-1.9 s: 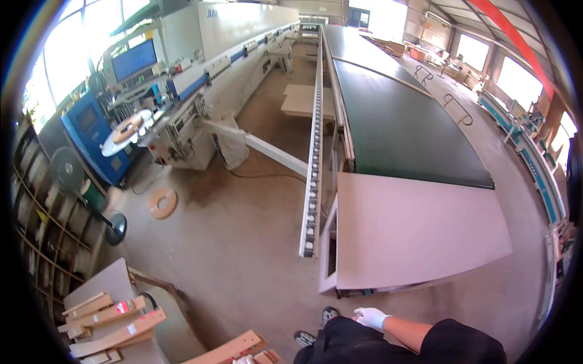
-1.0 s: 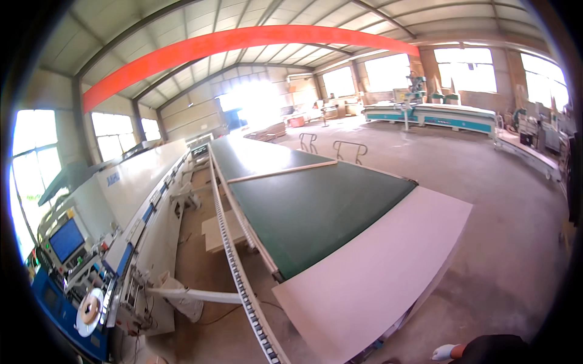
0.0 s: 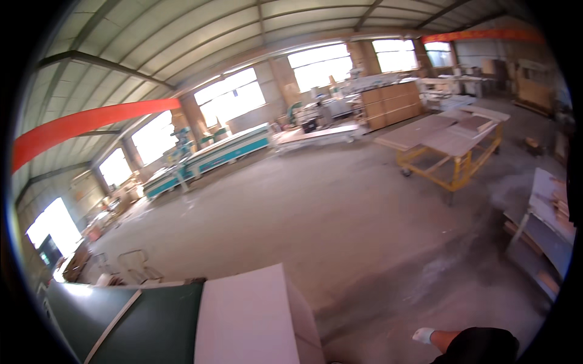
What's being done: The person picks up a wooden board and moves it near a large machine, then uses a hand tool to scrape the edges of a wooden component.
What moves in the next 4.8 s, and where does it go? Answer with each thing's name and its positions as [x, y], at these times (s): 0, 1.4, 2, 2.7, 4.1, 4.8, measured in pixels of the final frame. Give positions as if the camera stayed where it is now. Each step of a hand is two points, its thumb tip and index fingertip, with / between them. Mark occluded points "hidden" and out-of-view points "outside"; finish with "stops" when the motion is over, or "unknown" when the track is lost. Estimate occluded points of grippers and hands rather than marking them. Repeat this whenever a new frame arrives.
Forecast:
long wooden board with white label: [111, 325] [111, 325] [111, 325] [186, 331] outside hidden
left hand: outside outside [371, 354]/[374, 357] [394, 341]/[397, 347] [488, 346]/[480, 352] unknown
right hand: [409, 336]/[412, 335] [242, 313]/[241, 314] [235, 312]/[232, 314] [228, 299]/[224, 295] outside unknown

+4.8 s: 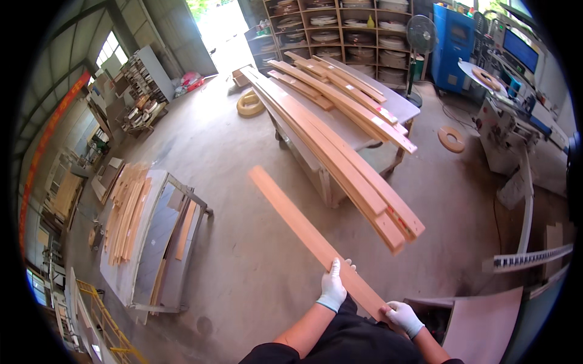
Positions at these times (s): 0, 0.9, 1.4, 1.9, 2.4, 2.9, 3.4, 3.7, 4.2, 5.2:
long wooden board with white label: [319, 246] [342, 148] [329, 136] [348, 146] [332, 147] [319, 137] stops
left hand: [335, 257]/[341, 257] [360, 199]/[366, 207] [278, 254]/[284, 260] [372, 217]/[370, 202] [379, 222]/[377, 218] [359, 231]/[350, 229] [461, 154]/[455, 157] [471, 128]/[469, 129] [492, 65]/[491, 64] [496, 114]/[494, 113]
right hand: [384, 307]/[385, 307] [409, 242]/[416, 237] [368, 177]/[373, 174] [435, 250]/[437, 245] [482, 253]/[488, 248] [477, 270]/[481, 273] [468, 266]/[465, 269] [470, 264]/[467, 266] [502, 217]/[502, 217] [506, 165]/[504, 161]

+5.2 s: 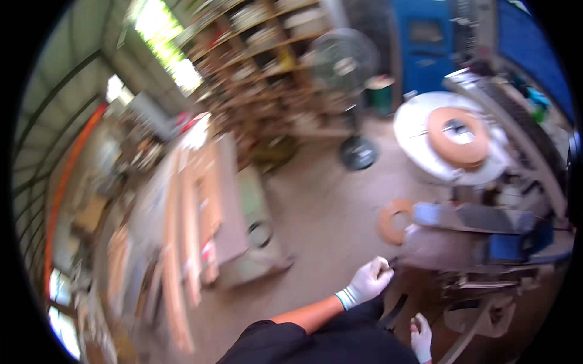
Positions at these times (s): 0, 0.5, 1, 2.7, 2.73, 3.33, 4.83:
long wooden board with white label: [172, 246] [172, 246] [172, 246] [173, 286] [173, 285] [178, 301] [179, 302]
long wooden board with two drilled holes: [175, 284] [175, 284] [175, 284] [180, 297] [180, 296] [188, 313] [186, 313]
slim metal scraping knife: [392, 263] [322, 328] [263, 335] [216, 363] [219, 363] outside outside
left hand: [390, 269]/[384, 266] [308, 347]/[308, 340] [208, 353]/[207, 349] [192, 340]/[202, 335] [191, 339]/[201, 335] [181, 360]/[186, 363] [188, 338]/[196, 337]
right hand: [411, 328]/[418, 316] [311, 334]/[304, 337] [265, 346]/[262, 340] [212, 362]/[214, 360] [212, 363]/[216, 362] outside outside

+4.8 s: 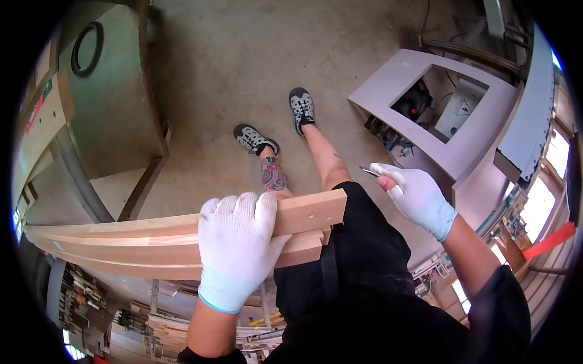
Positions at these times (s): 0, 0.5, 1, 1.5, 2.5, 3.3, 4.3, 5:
long wooden board with white label: [146, 249] [128, 241] [127, 251] [136, 243] [133, 243] [133, 241] [136, 243] [128, 245]
long wooden board with two drilled holes: [182, 229] [186, 210] [171, 234] [174, 232] [171, 235] [171, 232] [174, 233] [169, 233]
slim metal scraping knife: [372, 172] [361, 188] [349, 190] [350, 208] [345, 204] [343, 194] [344, 194] [347, 176]
left hand: [276, 234]/[268, 202] [267, 219]/[248, 186] [241, 244]/[235, 206] [236, 245]/[233, 208] [236, 248]/[233, 211] [237, 246]/[236, 214] [240, 248]/[238, 212] [245, 237]/[245, 206]
right hand: [380, 177]/[376, 165] [378, 198]/[374, 190] [370, 204]/[367, 190] [376, 222]/[375, 202] [371, 219]/[377, 206] [371, 210]/[366, 189] [368, 208]/[365, 187] [362, 189]/[357, 180]

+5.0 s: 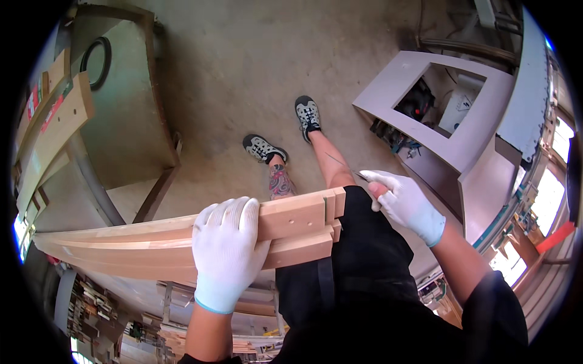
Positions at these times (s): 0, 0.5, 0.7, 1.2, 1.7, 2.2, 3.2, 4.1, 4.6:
long wooden board with white label: [141, 243] [151, 255] [153, 259] [166, 256] [166, 257] [170, 254] [190, 278] [183, 270] [180, 267]
long wooden board with two drilled holes: [182, 231] [186, 228] [187, 231] [196, 232] [193, 233] [205, 237] stops
slim metal scraping knife: [354, 172] [351, 165] [370, 180] [359, 214] [356, 209] [380, 211] [375, 218] [338, 245] [352, 235]
left hand: [257, 235]/[256, 203] [275, 216]/[274, 189] [278, 220]/[274, 186] [270, 220]/[256, 194] [273, 219]/[258, 196] [267, 244]/[255, 210] [278, 251]/[264, 233] [270, 262]/[247, 241] [278, 265]/[253, 245]
right hand: [369, 183]/[365, 176] [361, 181]/[342, 188] [376, 202]/[367, 189] [380, 225]/[379, 208] [378, 221]/[375, 203] [394, 223]/[392, 206] [390, 232]/[388, 217] [368, 261]/[369, 243] [373, 248]/[372, 230]

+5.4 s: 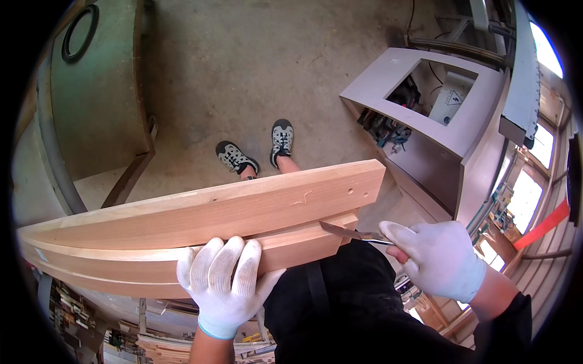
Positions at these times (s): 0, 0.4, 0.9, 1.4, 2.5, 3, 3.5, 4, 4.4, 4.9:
slim metal scraping knife: [357, 235] [364, 218] [369, 218] [370, 219] [377, 217] [376, 218] [389, 187] [377, 215] [376, 213] [381, 196]
left hand: [281, 267]/[250, 244] [279, 265]/[246, 241] [266, 268]/[232, 243] [267, 269]/[232, 245] [265, 272]/[226, 248] [268, 274]/[225, 249] [270, 271]/[230, 246] [261, 273]/[221, 249] stops
right hand: [391, 249]/[390, 228] [391, 230]/[388, 209] [397, 228]/[393, 210] [399, 230]/[398, 214] [397, 228]/[396, 212] [396, 231]/[399, 216] [402, 197]/[401, 187] [392, 221]/[397, 212] [391, 217]/[397, 212] [398, 203]/[394, 188]

